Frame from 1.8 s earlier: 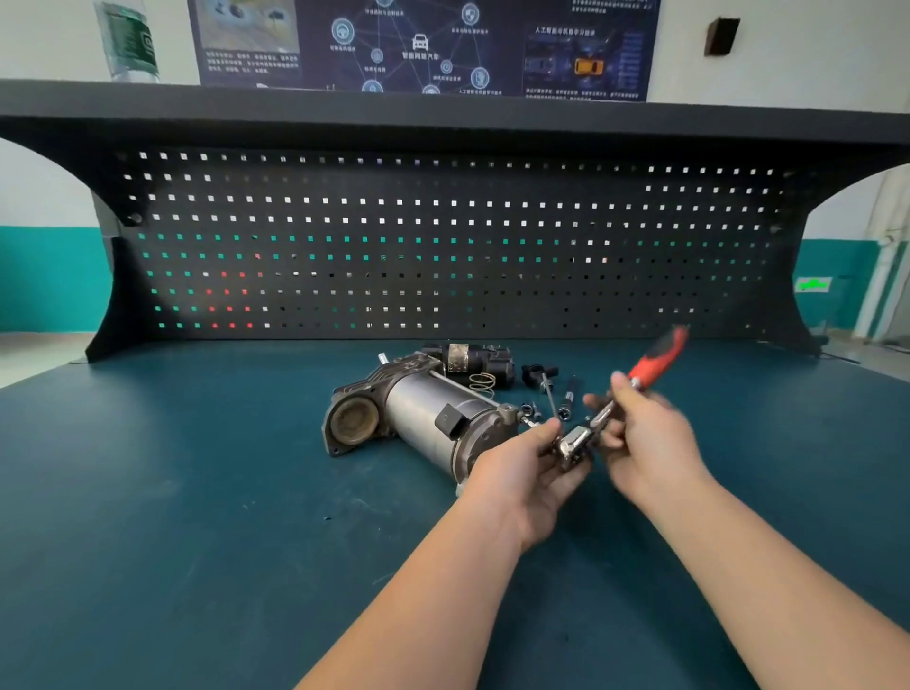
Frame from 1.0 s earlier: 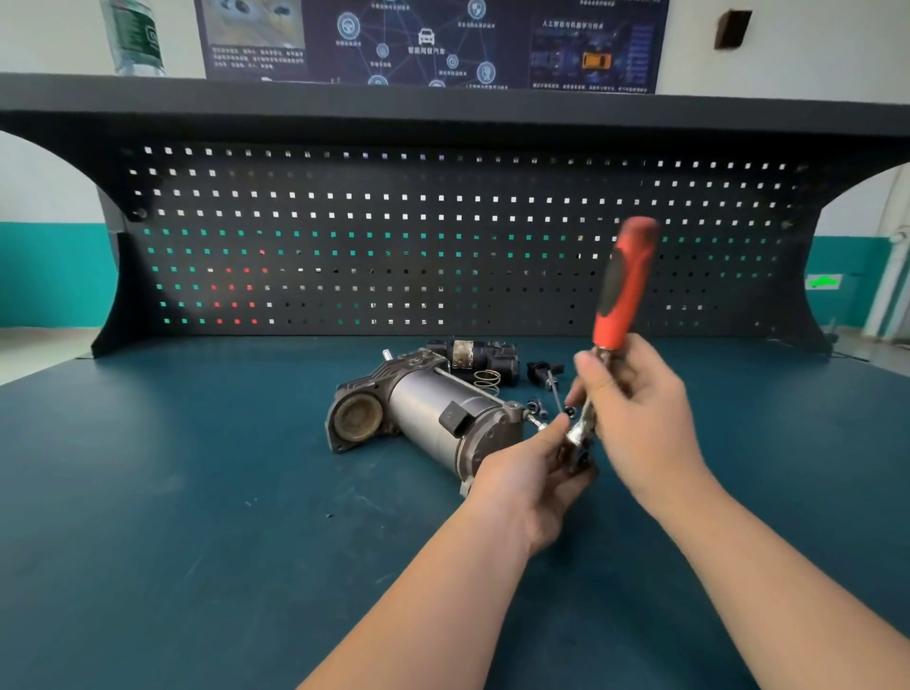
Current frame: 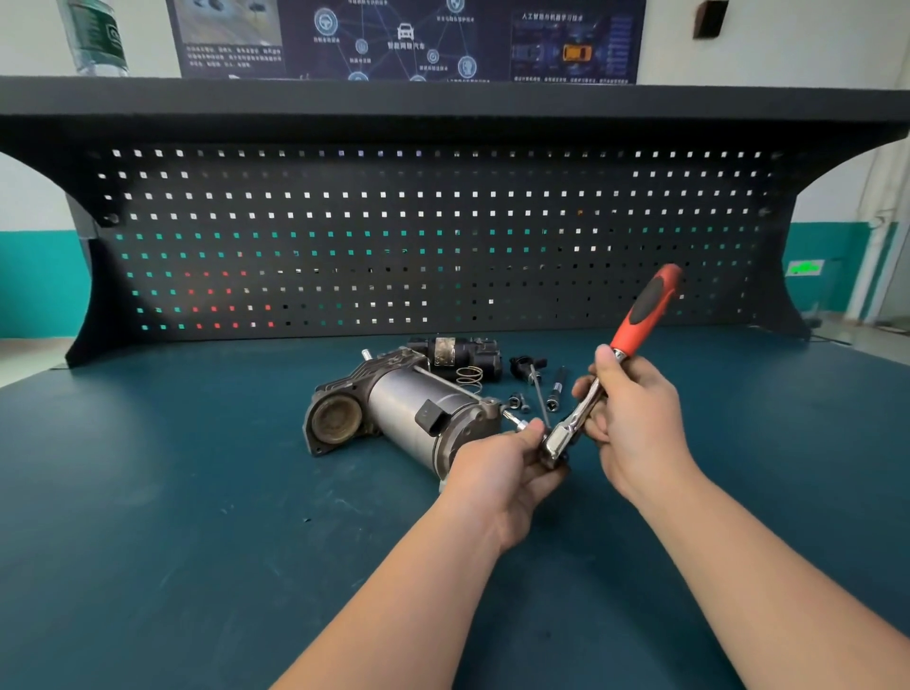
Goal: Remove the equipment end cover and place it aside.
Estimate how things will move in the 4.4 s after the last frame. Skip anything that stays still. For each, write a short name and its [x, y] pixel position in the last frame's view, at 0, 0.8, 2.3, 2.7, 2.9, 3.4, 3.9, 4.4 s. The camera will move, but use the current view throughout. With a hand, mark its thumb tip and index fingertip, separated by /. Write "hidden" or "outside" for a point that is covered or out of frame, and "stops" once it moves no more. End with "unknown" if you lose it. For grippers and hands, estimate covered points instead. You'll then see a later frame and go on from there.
red-handled ratchet wrench: [614, 360] [599, 403] [595, 419] [577, 332] [592, 422] [602, 372] [555, 335] [568, 329]
left hand: [546, 428]/[556, 434] [549, 408]/[552, 427] [549, 415]/[560, 428] [548, 418]/[561, 425] [548, 416]/[558, 425] [552, 416]/[560, 426] [552, 421]/[562, 420] [554, 411]/[564, 427]
right hand: [600, 348]/[594, 368] [591, 381]/[589, 394] [595, 390]/[589, 399] [554, 332]/[555, 355] [594, 397]/[582, 405] [597, 355]/[588, 372] [535, 339]/[540, 360] [551, 330]/[551, 350]

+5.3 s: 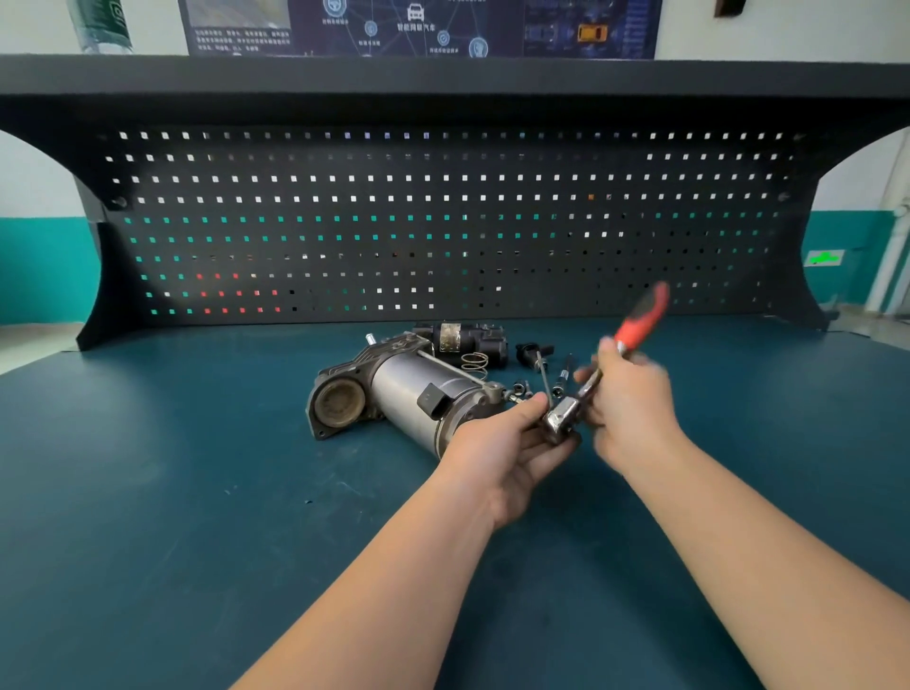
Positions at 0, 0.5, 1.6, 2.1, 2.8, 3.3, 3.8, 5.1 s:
red-handled ratchet wrench: [611, 357] [606, 327] [482, 373] [600, 395] [600, 390] [612, 345] [556, 321] [605, 330]
left hand: [553, 403]/[564, 411] [554, 401]/[567, 413] [526, 395]/[553, 386] [553, 402]/[566, 416] [553, 404]/[564, 420] [553, 401]/[562, 412] [556, 405]/[567, 407] [547, 405]/[549, 408]
right hand: [606, 342]/[596, 357] [592, 318]/[585, 340] [474, 380]/[485, 374] [600, 371]/[586, 384] [594, 369]/[584, 379] [600, 334]/[587, 353] [535, 329]/[541, 349] [591, 323]/[581, 345]

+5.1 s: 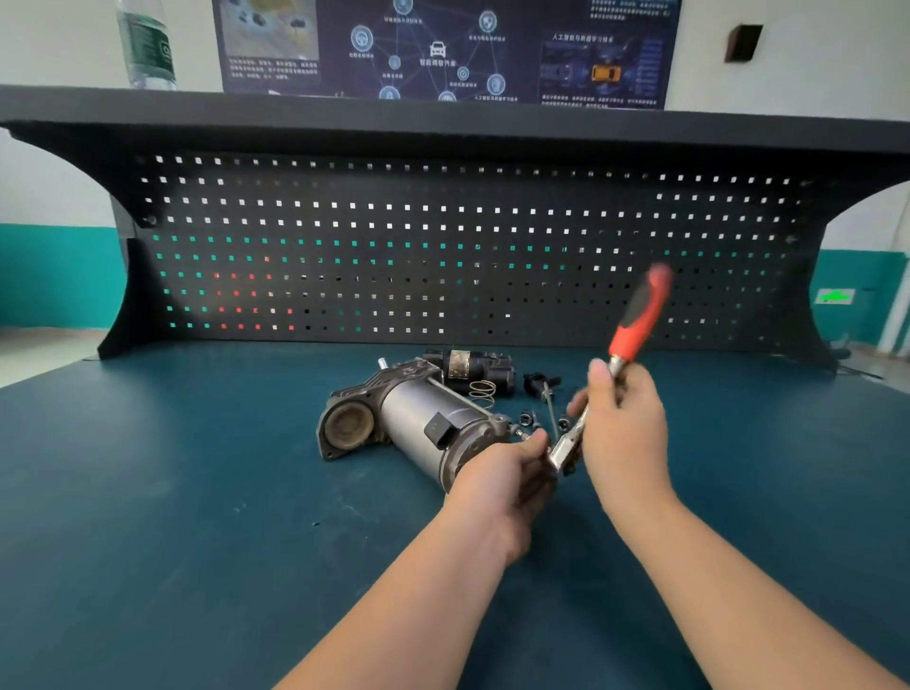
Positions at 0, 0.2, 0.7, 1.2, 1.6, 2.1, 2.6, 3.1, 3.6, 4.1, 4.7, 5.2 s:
red-handled ratchet wrench: [613, 368] [606, 425] [603, 440] [616, 391] [566, 365] [591, 353] [609, 361] [605, 412] [607, 434] [615, 385] [608, 365] [570, 358]
right hand: [599, 361]/[589, 382] [598, 404]/[587, 416] [601, 413]/[594, 422] [607, 374]/[599, 391] [541, 374]/[549, 390] [573, 355]/[572, 378] [591, 355]/[585, 380] [601, 394]/[591, 407] [607, 415]/[598, 421] [602, 378]/[596, 394] [589, 362]/[588, 382] [548, 363]/[558, 383]

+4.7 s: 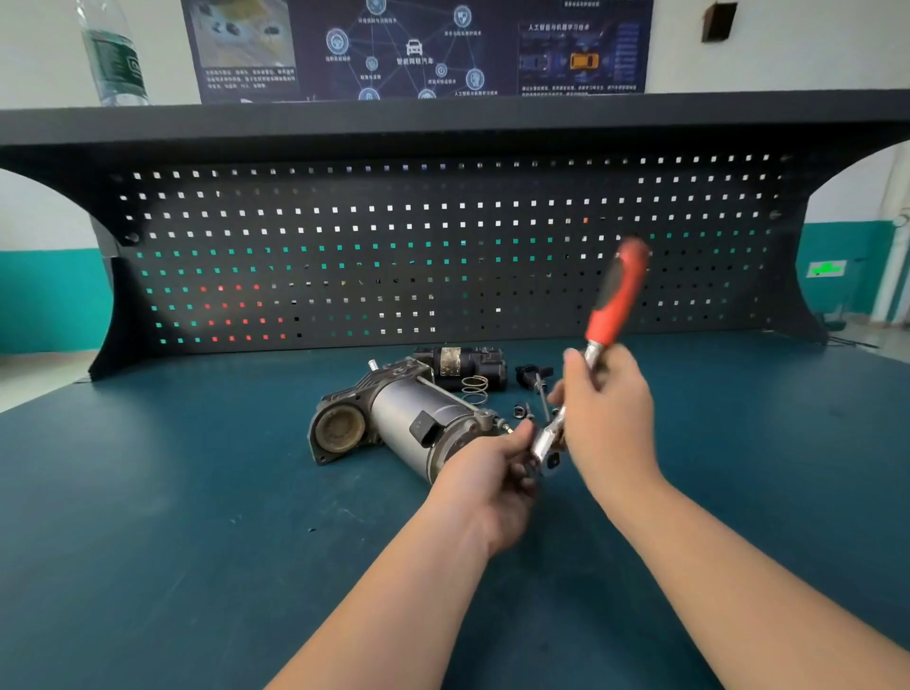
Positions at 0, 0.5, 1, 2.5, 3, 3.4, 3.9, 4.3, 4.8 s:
red-handled ratchet wrench: [591, 351] [552, 347] [584, 337] [536, 354] [489, 397] [596, 409] [600, 376] [532, 364] [582, 345]
right hand: [573, 350]/[573, 370] [531, 354]/[541, 373] [559, 341]/[562, 362] [513, 362]/[532, 385] [478, 406]/[498, 410] [585, 387]/[582, 396] [592, 370]/[585, 386] [514, 369]/[534, 392] [559, 347]/[558, 372]

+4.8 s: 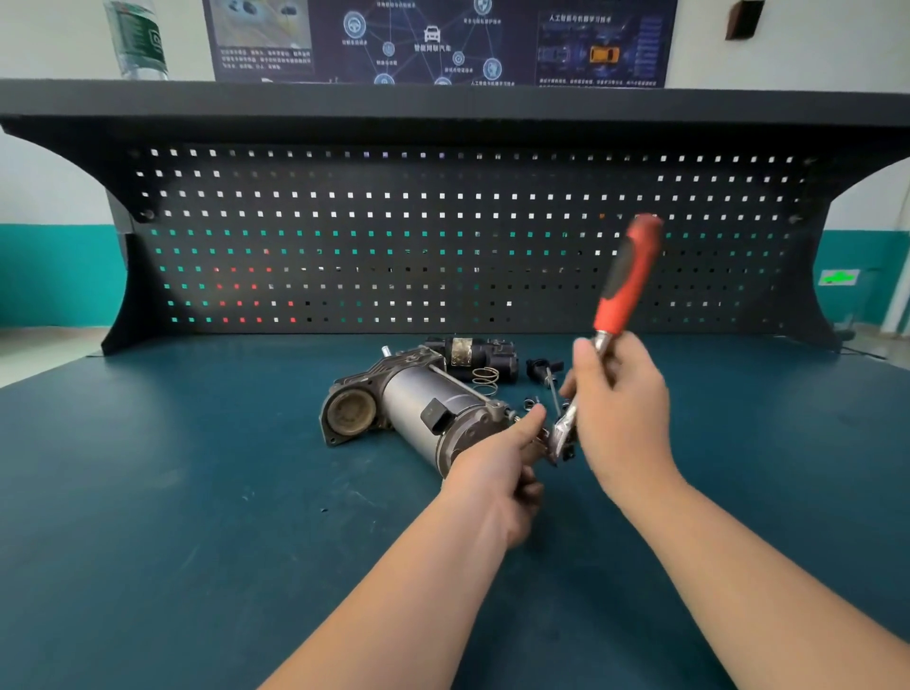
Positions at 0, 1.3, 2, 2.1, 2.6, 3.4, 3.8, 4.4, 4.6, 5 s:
red-handled ratchet wrench: [603, 339] [596, 334] [646, 407] [661, 409] [666, 465] [639, 462] [618, 460] stops
long metal through-bolt: [475, 393] [478, 393] [484, 397] [484, 397] [514, 415] [584, 429] [582, 389] [555, 400] [561, 398] [564, 418]
left hand: [554, 415]/[540, 429] [551, 421]/[545, 429] [526, 410]/[531, 416] [524, 407]/[529, 413] [577, 431]/[575, 440] [682, 497]/[670, 506] [415, 337]/[438, 360] [409, 368]/[433, 370] [406, 374]/[429, 372] [429, 380]/[448, 383]
right hand: [579, 339]/[578, 365] [572, 334]/[574, 363] [628, 391]/[629, 396] [640, 395]/[644, 403] [665, 452]/[667, 461] [576, 447]/[581, 456] [589, 392]/[581, 401] [555, 389]/[560, 396] [564, 389]/[566, 397] [553, 399]/[568, 403]

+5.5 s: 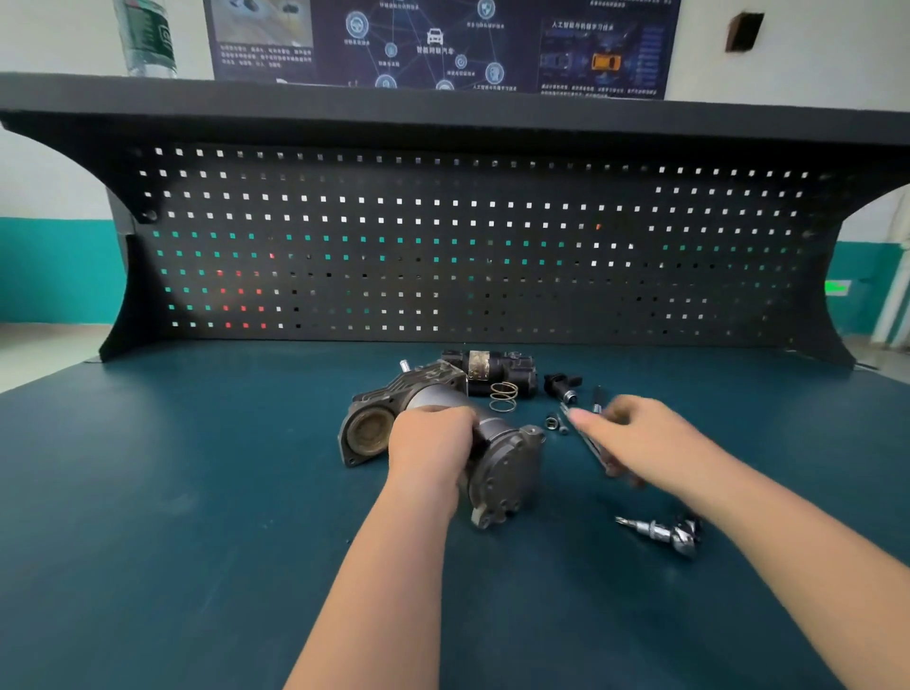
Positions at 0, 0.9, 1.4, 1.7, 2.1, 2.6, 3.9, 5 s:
round metal end cover: [508, 475] [528, 478] [526, 481] [521, 490] [525, 486] [519, 485] [587, 476] [523, 408]
left hand: [466, 423]/[466, 424] [466, 391]/[509, 408] [461, 397]/[496, 408] [460, 396]/[495, 406] [466, 397]/[496, 402] [463, 395]/[498, 407] [479, 414]/[505, 408] [472, 390]/[503, 400]
right hand: [564, 410]/[596, 440] [472, 511]/[541, 448] [467, 514]/[542, 450] [471, 537]/[541, 404] [483, 535]/[537, 419] [478, 531]/[536, 416] [521, 513]/[601, 407] [515, 370]/[538, 398]

